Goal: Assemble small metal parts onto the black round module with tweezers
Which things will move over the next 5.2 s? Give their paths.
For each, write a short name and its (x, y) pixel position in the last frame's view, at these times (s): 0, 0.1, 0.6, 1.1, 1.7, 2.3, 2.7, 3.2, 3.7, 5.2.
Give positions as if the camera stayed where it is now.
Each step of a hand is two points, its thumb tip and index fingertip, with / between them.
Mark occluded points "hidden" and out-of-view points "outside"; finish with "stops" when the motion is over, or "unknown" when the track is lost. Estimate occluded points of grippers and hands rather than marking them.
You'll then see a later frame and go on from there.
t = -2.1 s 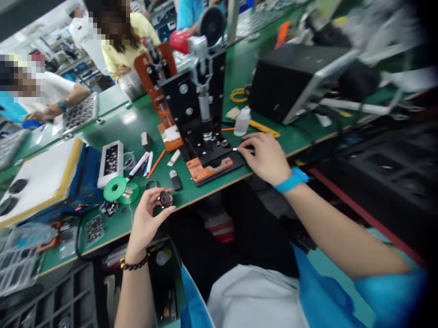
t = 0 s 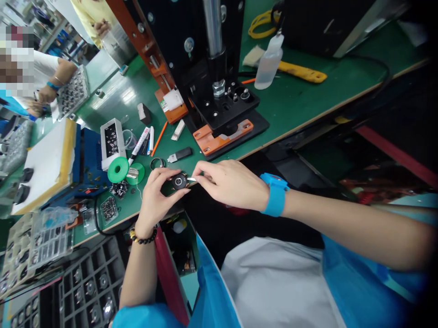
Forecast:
right hand: (199, 177)/(197, 178) (199, 177)/(197, 178) (199, 176)/(196, 176) (196, 180)/(205, 179) (195, 178)/(205, 183) (195, 179)/(206, 185) (196, 178)/(203, 187) (194, 179)/(205, 185) (193, 179)/(203, 183) (198, 183)/(202, 194)

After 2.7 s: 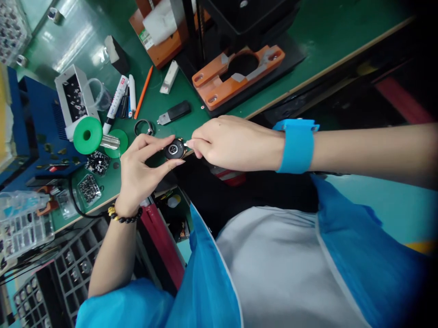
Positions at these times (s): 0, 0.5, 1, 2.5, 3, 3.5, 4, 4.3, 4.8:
black round watch module: (174, 149) (175, 149) (175, 149) (180, 153) (180, 153) (179, 153) (170, 150) (192, 164) (205, 178)
thin metal tweezers: (188, 144) (188, 145) (188, 145) (193, 150) (192, 150) (191, 150) (211, 128) (218, 142) (234, 159)
left hand: (182, 165)/(174, 135) (182, 165)/(175, 136) (182, 165)/(176, 135) (183, 169)/(180, 142) (183, 169)/(179, 142) (181, 170)/(179, 142) (178, 168)/(163, 132) (199, 180)/(172, 149) (214, 191)/(194, 166)
right hand: (196, 143)/(205, 154) (193, 144)/(208, 152) (192, 145)/(204, 150) (198, 150)/(202, 164) (194, 150)/(200, 166) (192, 150)/(196, 167) (206, 131)/(205, 149) (208, 150)/(189, 154) (222, 172)/(195, 167)

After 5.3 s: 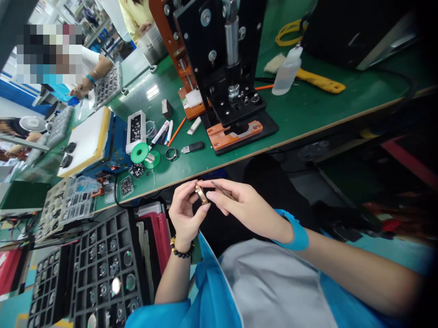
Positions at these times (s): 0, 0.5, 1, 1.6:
right hand: (206, 192)/(197, 186) (203, 196)/(196, 190) (204, 198)/(195, 191) (204, 201)/(194, 191)

